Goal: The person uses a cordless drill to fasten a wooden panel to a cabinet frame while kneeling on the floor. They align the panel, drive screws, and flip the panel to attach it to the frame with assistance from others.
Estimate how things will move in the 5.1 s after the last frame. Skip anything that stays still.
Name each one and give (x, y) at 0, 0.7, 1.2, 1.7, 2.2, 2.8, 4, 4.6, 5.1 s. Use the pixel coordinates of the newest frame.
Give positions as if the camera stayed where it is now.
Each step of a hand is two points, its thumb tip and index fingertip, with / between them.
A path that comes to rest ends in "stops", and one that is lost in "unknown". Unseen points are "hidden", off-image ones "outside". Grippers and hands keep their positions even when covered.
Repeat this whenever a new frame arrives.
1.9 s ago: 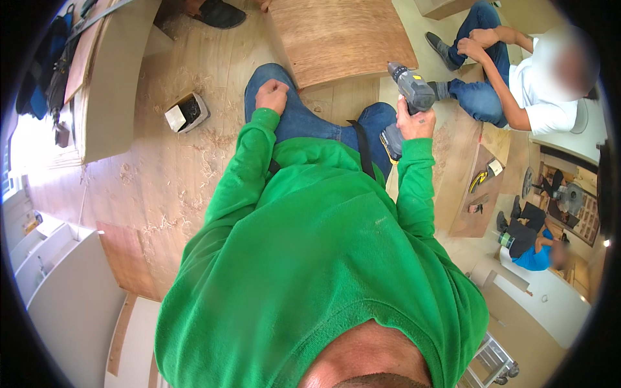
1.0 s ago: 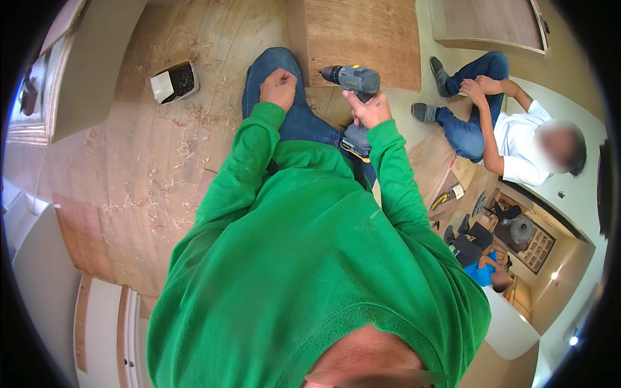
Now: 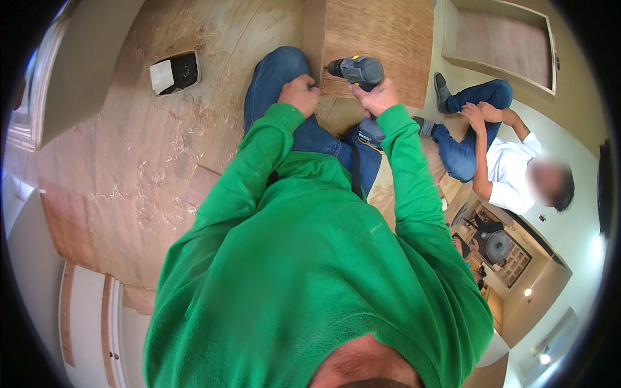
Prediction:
grey and yellow cordless drill: (364, 81) (369, 80) (373, 78) (374, 81) (408, 65) outside outside outside outside
left hand: (314, 88)/(308, 83) (325, 88)/(319, 76) (327, 76)/(323, 66) (328, 74)/(327, 65) (328, 65)/(325, 64) (325, 62)/(321, 66) (312, 53)/(317, 56) (314, 53)/(318, 56) (317, 52)/(323, 55)
right hand: (349, 88)/(353, 85) (355, 87)/(362, 92) (358, 85)/(365, 90) (360, 88)/(365, 92) (390, 69)/(396, 76) outside outside outside outside

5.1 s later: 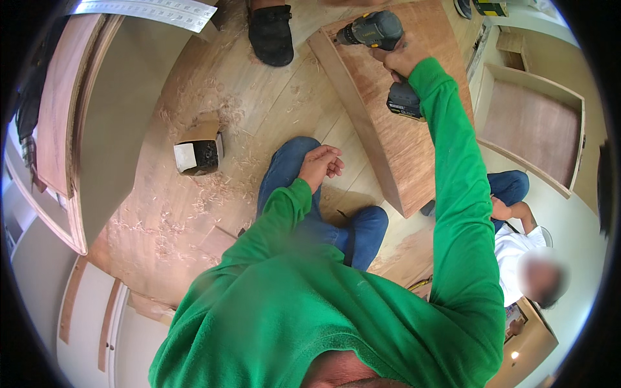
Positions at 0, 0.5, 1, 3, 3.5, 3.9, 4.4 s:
grey and yellow cordless drill: (382, 41) (381, 42) (384, 36) (398, 245) (369, 238) stops
plywood panel with one cream face: (393, 102) (393, 102) (393, 102) (393, 102) (406, 107) (402, 127) (406, 162)
left hand: (334, 152)/(340, 154) (335, 151)/(341, 154) (335, 151)/(341, 153) (304, 19)/(302, 21) (302, 27)/(291, 20) (286, 100)/(270, 95) (323, 222)/(311, 218)
right hand: (370, 51)/(389, 64) (373, 54)/(386, 57) (374, 51)/(385, 53) (389, 245)/(397, 243) (358, 241)/(372, 239) (388, 214)/(385, 213) (391, 206)/(378, 196)

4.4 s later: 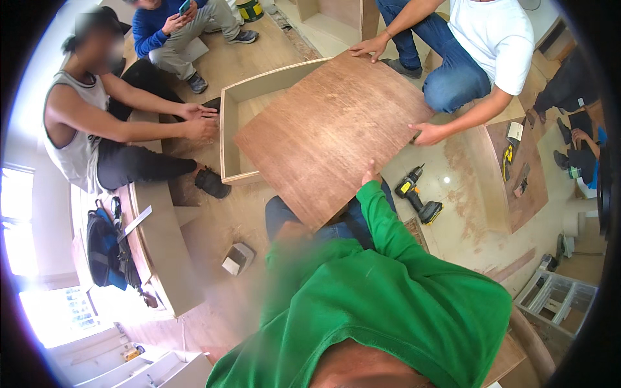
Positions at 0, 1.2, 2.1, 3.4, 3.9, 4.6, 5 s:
plywood panel with one cream face: (332, 131) (305, 110) (291, 129) (291, 129) (291, 129) (311, 128) (306, 119)
left hand: (312, 225)/(309, 231) (256, 207)/(261, 201) (280, 206)/(286, 203) (290, 208)/(295, 207) (275, 207)/(281, 205) (218, 180)/(215, 179) (220, 180)/(219, 182)
right hand: (371, 159)/(367, 166) (319, 103)/(320, 109) (376, 170)/(371, 179) (368, 185)/(368, 193) (369, 186)/(367, 193) (400, 156)/(400, 156) (397, 158)/(399, 156)

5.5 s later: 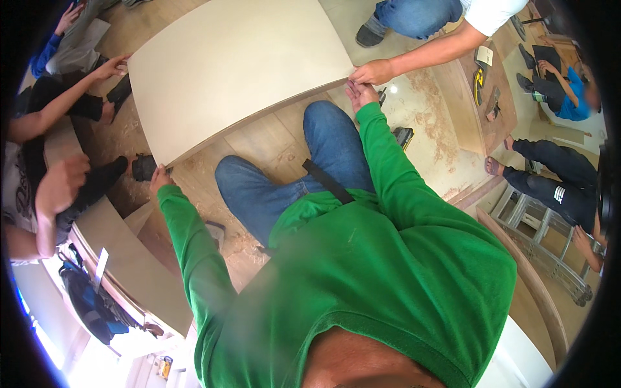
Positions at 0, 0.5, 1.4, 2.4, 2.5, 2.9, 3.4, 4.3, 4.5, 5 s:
left hand: (161, 164)/(160, 166) (161, 167)/(160, 165) (164, 166)/(165, 168) (161, 172)/(161, 170) (161, 171)/(163, 172) (161, 171)/(162, 175) (168, 173)/(172, 174) (228, 176)/(222, 172) stops
right hand: (354, 81)/(357, 73) (352, 84)/(358, 74) (353, 79)/(357, 74) (349, 82)/(355, 75) (349, 83)/(355, 75) (347, 84)/(355, 76) (347, 88)/(354, 77) (315, 128)/(323, 108) stops

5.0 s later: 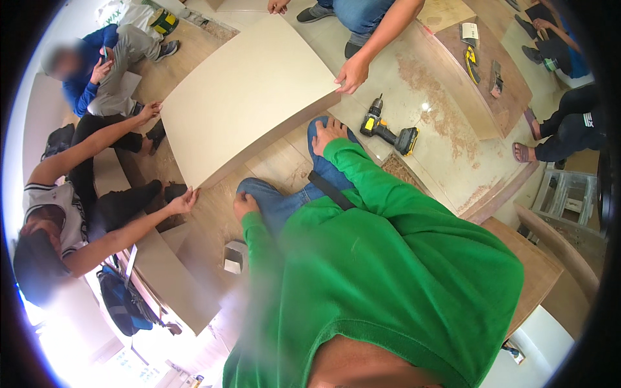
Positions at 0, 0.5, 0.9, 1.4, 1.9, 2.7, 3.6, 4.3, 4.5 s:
plywood panel with one cream face: (244, 97) (244, 97) (244, 97) (244, 97) (248, 97) (217, 92) (185, 43) (241, 106) (247, 105)
left hand: (248, 195)/(243, 193) (249, 195)/(244, 193) (250, 193)/(246, 190) (246, 193)/(245, 191) (199, 189)/(192, 187) (144, 181)/(148, 189) (120, 115)/(124, 115) (163, 144)/(167, 148) (171, 139)/(174, 146)
right hand: (318, 140)/(322, 123) (318, 139)/(323, 123) (319, 138)/(323, 121) (327, 122)/(332, 114) (340, 84)/(344, 76) (341, 39)/(331, 26) outside (307, 35)/(315, 35) (309, 37)/(317, 34)

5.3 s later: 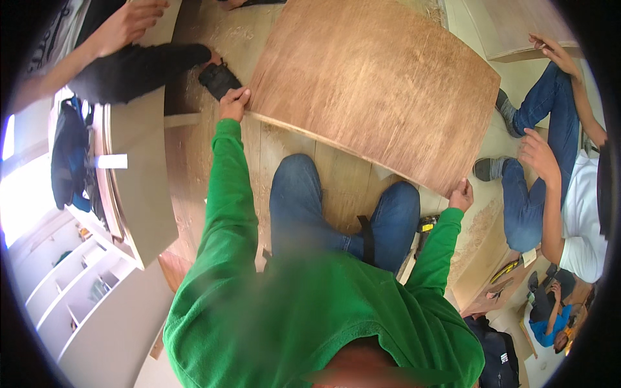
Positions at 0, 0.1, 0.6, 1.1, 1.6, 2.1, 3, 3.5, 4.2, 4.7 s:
plywood panel with one cream face: (374, 85) (373, 87) (373, 90) (381, 103) (386, 107) (385, 105) (408, 83) (393, 76) (384, 55) (391, 39)
left hand: (247, 91)/(245, 86) (248, 94)/(245, 89) (248, 103)/(245, 97) (244, 97)/(241, 94) (240, 101)/(235, 100) (239, 100)/(234, 99) (238, 72)/(228, 88) (237, 86)/(236, 103) (244, 88)/(244, 102) outside/(283, 1)
right hand: (464, 177)/(464, 178) (461, 178)/(462, 177) (457, 176)/(463, 172) (454, 183)/(457, 183) (451, 188)/(452, 185) (451, 188)/(453, 185) (469, 150)/(465, 152) (470, 159)/(466, 161) (498, 96)/(497, 105) (498, 95)/(497, 105)

